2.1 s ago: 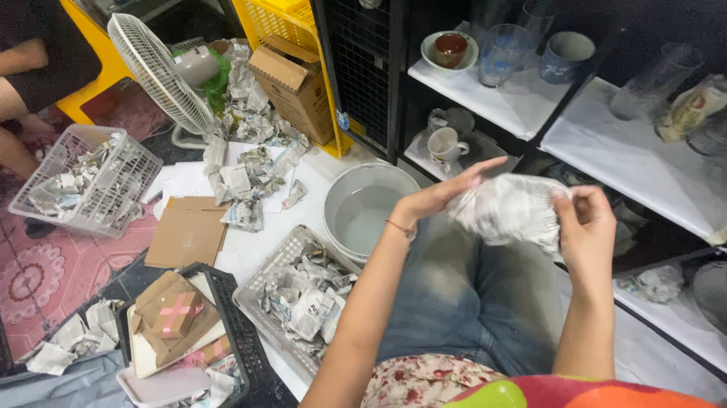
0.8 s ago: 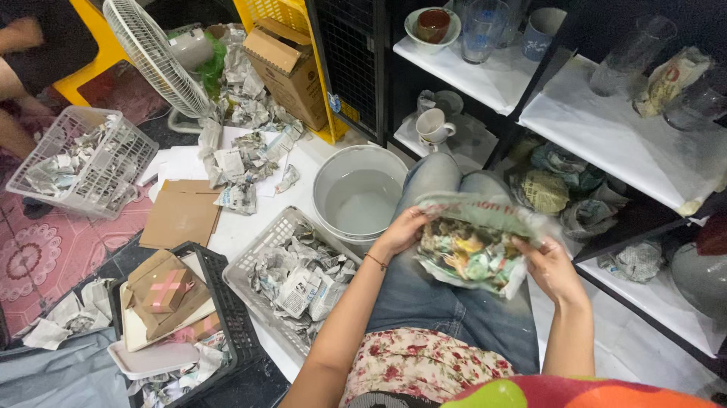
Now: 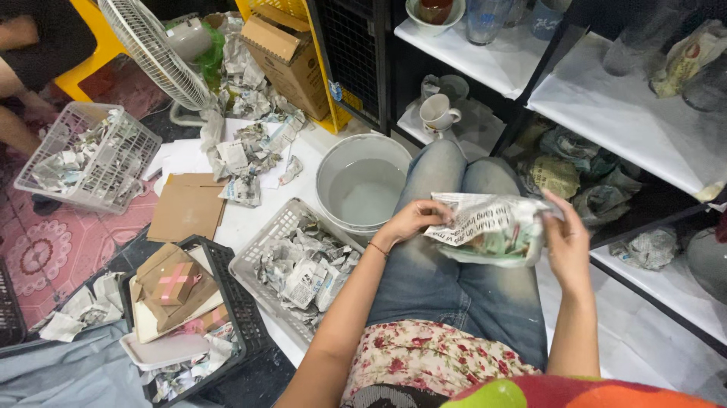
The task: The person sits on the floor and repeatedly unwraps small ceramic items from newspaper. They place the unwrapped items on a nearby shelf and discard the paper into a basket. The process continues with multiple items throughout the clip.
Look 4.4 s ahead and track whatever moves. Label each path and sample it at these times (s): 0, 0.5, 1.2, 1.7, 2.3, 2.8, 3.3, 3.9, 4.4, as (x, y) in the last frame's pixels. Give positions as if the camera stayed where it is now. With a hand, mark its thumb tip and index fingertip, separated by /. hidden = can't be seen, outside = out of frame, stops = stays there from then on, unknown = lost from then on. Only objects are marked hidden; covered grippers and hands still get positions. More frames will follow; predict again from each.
newspaper sheet with green picture: (488, 229) (493, 228) (474, 236) (441, 200) (379, 208) (340, 221) (321, 244) (328, 256) (301, 276)
left hand: (446, 221)/(455, 212) (460, 238)/(470, 191) (438, 227)/(450, 158) (427, 202)/(431, 195) (285, 217)/(300, 212) (290, 223)/(286, 225) (266, 229)/(272, 224) (278, 252)/(279, 248) (273, 283)/(257, 274)
right hand: (544, 219)/(544, 199) (529, 220)/(547, 210) (512, 220)/(509, 209) (480, 209)/(469, 182) (387, 206)/(381, 211) (332, 235)/(299, 213) (280, 230)/(294, 230) (312, 244)/(316, 244) (336, 254)/(339, 250)

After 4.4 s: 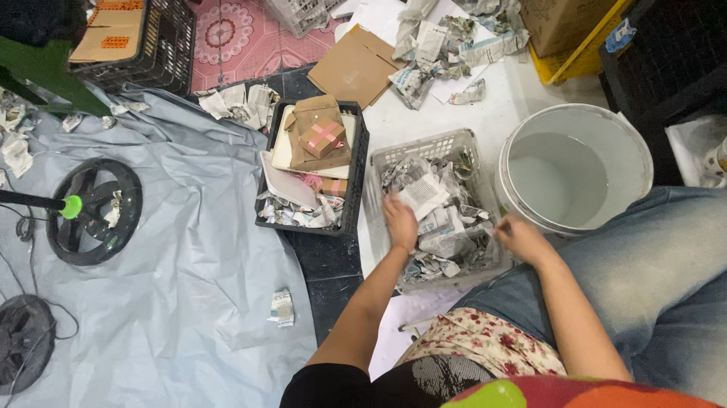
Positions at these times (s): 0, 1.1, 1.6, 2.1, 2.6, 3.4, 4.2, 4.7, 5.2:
left hand: (407, 205)/(399, 187) outside outside unknown
right hand: (496, 230)/(499, 226) outside outside unknown

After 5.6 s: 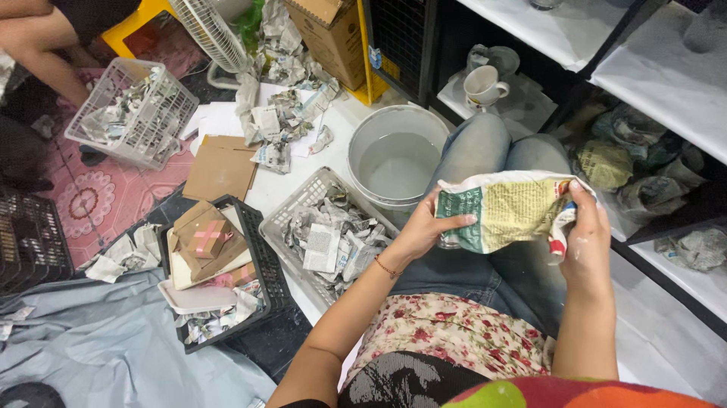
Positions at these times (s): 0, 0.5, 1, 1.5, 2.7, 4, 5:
newspaper wrapper with yellow print: (507, 212) (495, 202) (517, 209) (526, 180) (510, 194) (318, 207) (329, 239)
small clear glass: hidden (426, 225) (448, 218) (468, 212) (470, 218) (305, 227) (322, 245)
left hand: (468, 218)/(466, 191) (445, 196)/(450, 184) (489, 255)/(507, 238) (464, 174)/(494, 199) (465, 186)/(485, 193) (319, 214)/(314, 213) (333, 248)/(317, 236)
right hand: (578, 186)/(557, 187) (552, 199)/(561, 204) (549, 196)/(541, 180) (517, 210)/(530, 215) (531, 191)/(532, 185) (317, 186)/(326, 184) (336, 239)/(336, 225)

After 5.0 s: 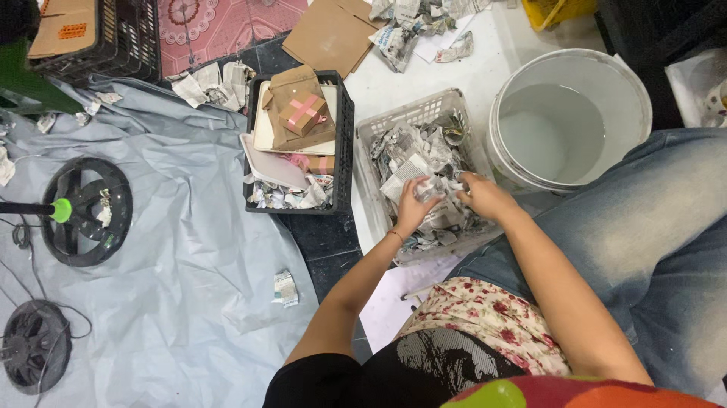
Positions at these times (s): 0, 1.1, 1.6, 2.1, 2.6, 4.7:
newspaper wrapper with yellow print: (452, 195) (506, 202) hidden hidden hidden hidden
small clear glass: (429, 189) outside outside outside outside hidden
left hand: (440, 199)/(429, 177) outside outside outside outside outside
right hand: (453, 195)/(458, 178) outside outside outside outside outside

